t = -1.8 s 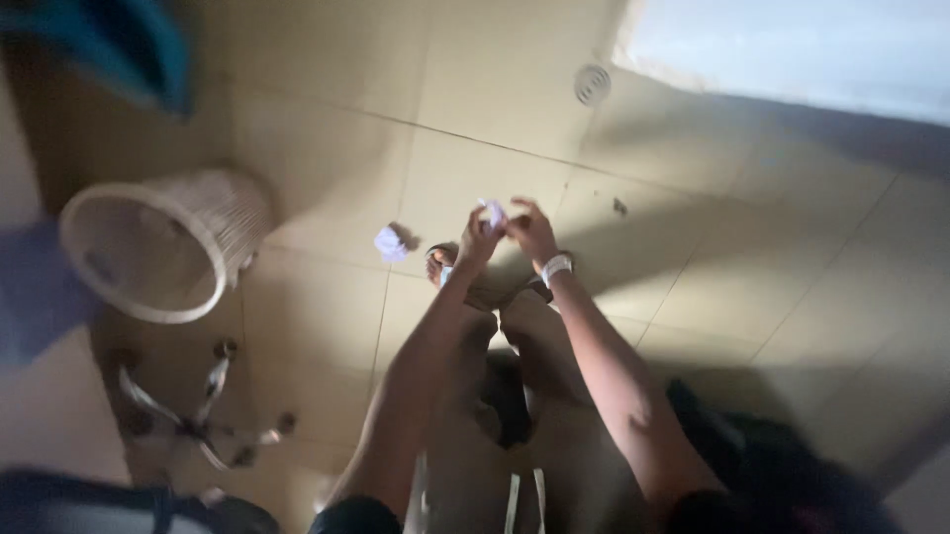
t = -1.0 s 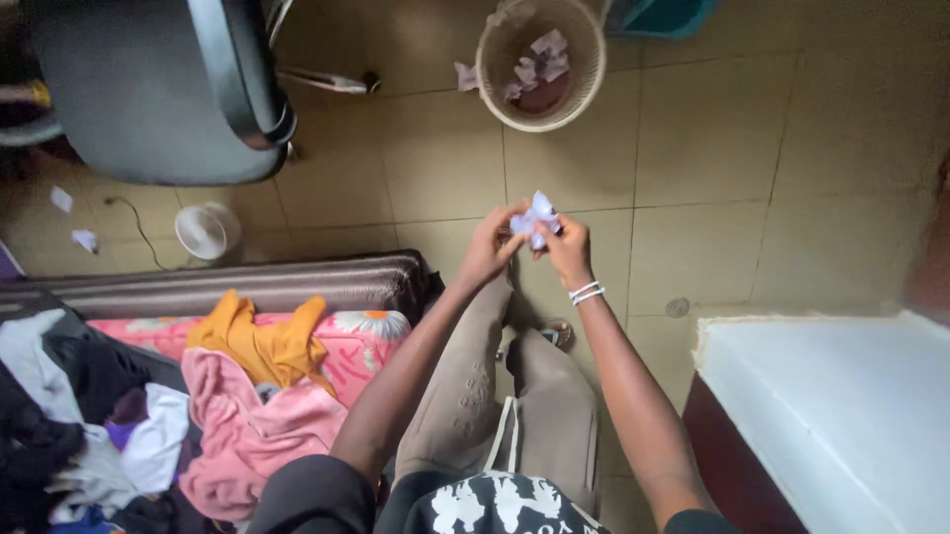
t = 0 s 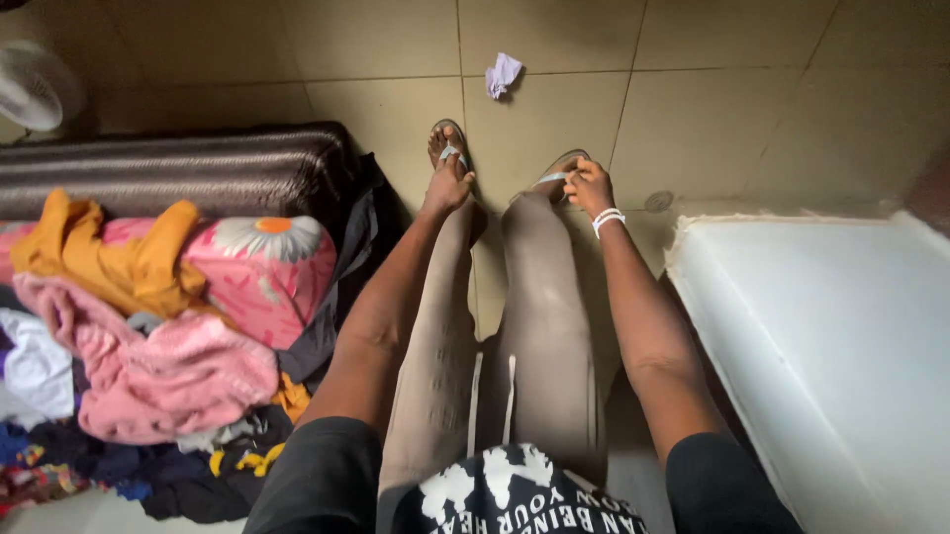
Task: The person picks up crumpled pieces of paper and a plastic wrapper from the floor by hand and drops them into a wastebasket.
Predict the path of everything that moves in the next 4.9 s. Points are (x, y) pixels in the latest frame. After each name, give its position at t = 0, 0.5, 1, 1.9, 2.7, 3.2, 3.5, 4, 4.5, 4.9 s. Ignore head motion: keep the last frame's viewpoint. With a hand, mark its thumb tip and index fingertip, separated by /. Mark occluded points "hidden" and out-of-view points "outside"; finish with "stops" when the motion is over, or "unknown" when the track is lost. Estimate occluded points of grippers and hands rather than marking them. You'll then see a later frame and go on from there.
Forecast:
crumpled white paper: (503, 74) (503, 74) (524, 124) outside hidden hidden hidden hidden hidden hidden
left hand: (473, 173)/(456, 149) (484, 95)/(473, 60) (505, 141)/(520, 120) (469, 95)/outside (335, 228)/(279, 190) (436, 492)/(413, 473) (497, 493)/(479, 477) (513, 415)/(503, 408) (494, 288)/(486, 290) (463, 228)/(452, 242)
right hand: (569, 171)/(575, 161) (522, 94)/(540, 68) (523, 130)/(527, 108) outside (380, 34)/outside (392, 361)/(362, 339) (442, 413)/(419, 398) (457, 378)/(441, 374) (463, 262)/(452, 256) (453, 222)/(429, 222)

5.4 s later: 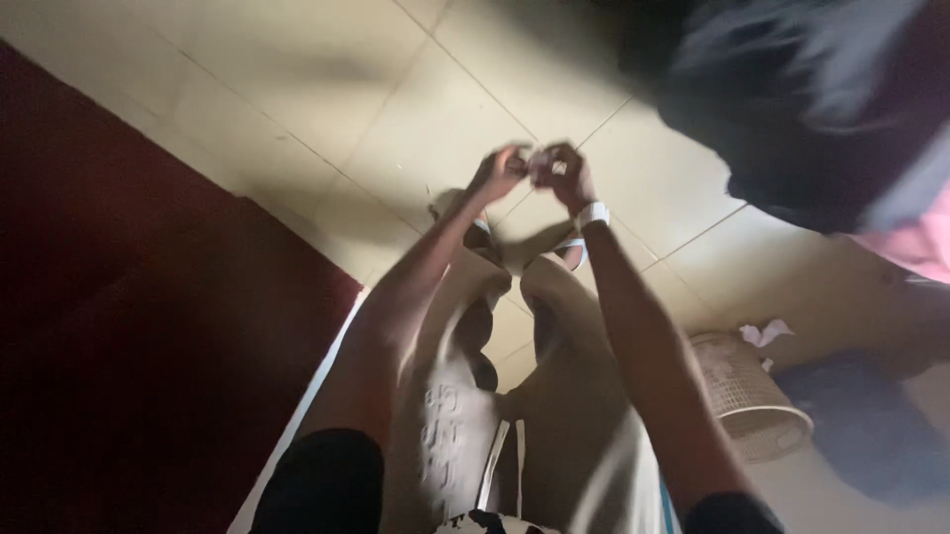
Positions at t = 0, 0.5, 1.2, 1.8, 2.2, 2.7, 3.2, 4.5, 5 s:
small crumpled paper ball: (534, 162) (593, 353) outside outside outside hidden hidden hidden hidden
crumpled pale paper scrap: (527, 491) (527, 491) (527, 491) (527, 491) (527, 491) (527, 491) (527, 491) (527, 491) (519, 465)
left hand: (532, 167)/(532, 150) (573, 346)/(584, 326) outside outside outside outside outside (563, 524)/(578, 533) (555, 447)/(572, 457)
right hand: (535, 169)/(542, 153) (582, 342)/(602, 331) outside outside outside outside outside (523, 516)/(528, 519) (524, 458)/(527, 460)

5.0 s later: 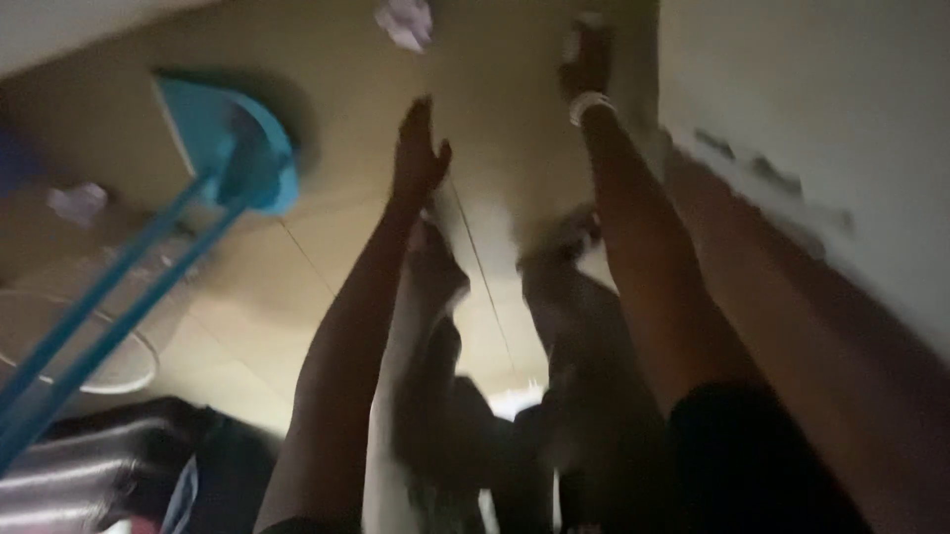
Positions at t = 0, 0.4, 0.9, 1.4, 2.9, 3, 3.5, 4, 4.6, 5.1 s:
crumpled pale paper scrap: (582, 33) (371, 236) outside outside outside outside hidden hidden hidden hidden
left hand: (442, 136)/(421, 89) (389, 254)/(354, 211) outside outside outside outside outside outside (358, 436)/(303, 380) (384, 175)/(341, 119)
right hand: (559, 44)/(565, 16) (390, 248)/(389, 239) outside outside outside outside outside outside (419, 443)/(407, 415) (448, 137)/(442, 84)

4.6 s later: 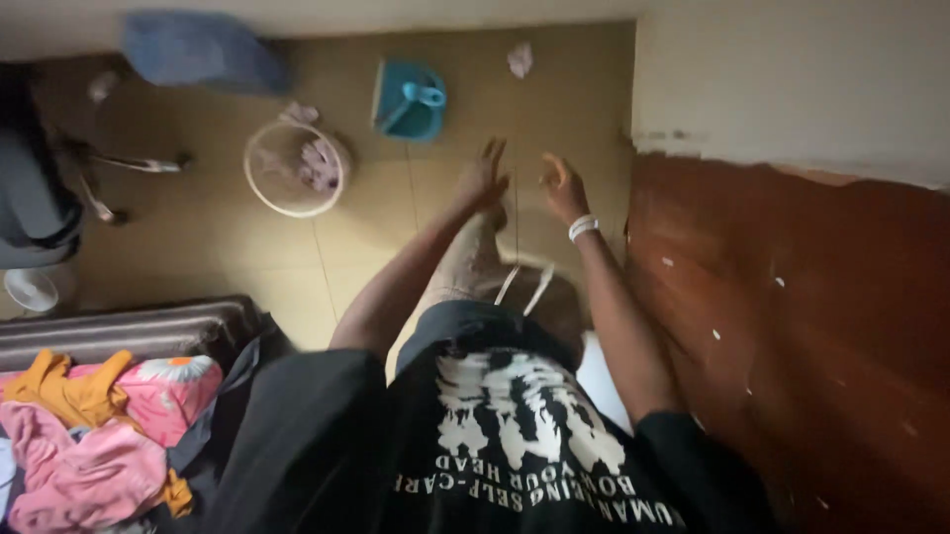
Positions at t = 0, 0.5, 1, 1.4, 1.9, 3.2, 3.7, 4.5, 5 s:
crumpled white paper: (520, 59) (520, 59) (508, 100) (503, 149) (493, 204) (284, 299) (246, 212) hidden hidden
left hand: (509, 177)/(503, 134) (503, 120)/(491, 89) (501, 120)/(491, 93) (504, 149)/(504, 140) (485, 208)/(473, 194) (282, 313)/(248, 304) (267, 233)/(214, 222) (121, 286)/(65, 271) (142, 293)/(101, 282)
right hand: (542, 171)/(545, 149) (538, 109)/(541, 85) (514, 110)/(513, 96) (507, 152)/(506, 145) (489, 198)/(478, 192) (292, 279)/(274, 271) (264, 198)/(263, 170) (62, 272)/(71, 280) (106, 244)/(122, 234)

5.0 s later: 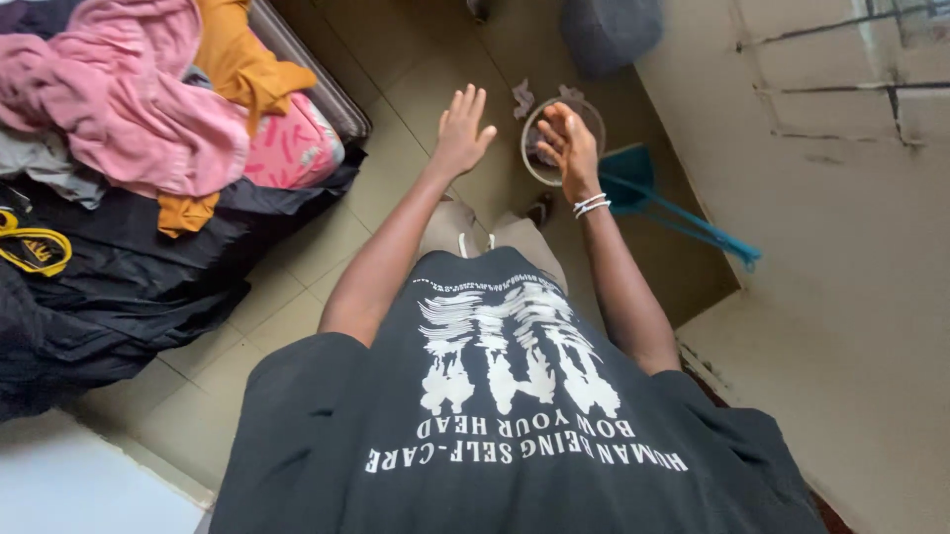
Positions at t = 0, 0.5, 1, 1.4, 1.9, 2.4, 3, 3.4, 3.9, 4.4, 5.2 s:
crumpled white paper: (522, 98) (522, 98) (522, 98) (522, 98) (522, 98) (511, 97) (571, 130) hidden hidden hidden hidden
crumpled white paper: (570, 93) (570, 93) (570, 93) (570, 93) (570, 93) (570, 93) (570, 93) (557, 99) (542, 105) (527, 112) (561, 193)
left hand: (493, 130)/(479, 89) (494, 145)/(474, 115) (489, 149)/(474, 116) (485, 131)/(491, 92) (506, 106)/(509, 88) (503, 101)/(508, 93) (532, 108)/(539, 99) (539, 145)/(546, 125) (516, 139)/(522, 122) (504, 106)/(500, 77) (555, 191)/(567, 176)
right hand: (572, 116)/(557, 106) (626, 140)/(620, 126) (572, 124)/(573, 109) (512, 145)/(516, 136) (508, 101)/(520, 100) (510, 103)/(512, 101) (561, 136)/(574, 135) (559, 153)/(580, 146) (562, 116)/(573, 106) (525, 118)/(529, 111) (567, 192)/(574, 187)

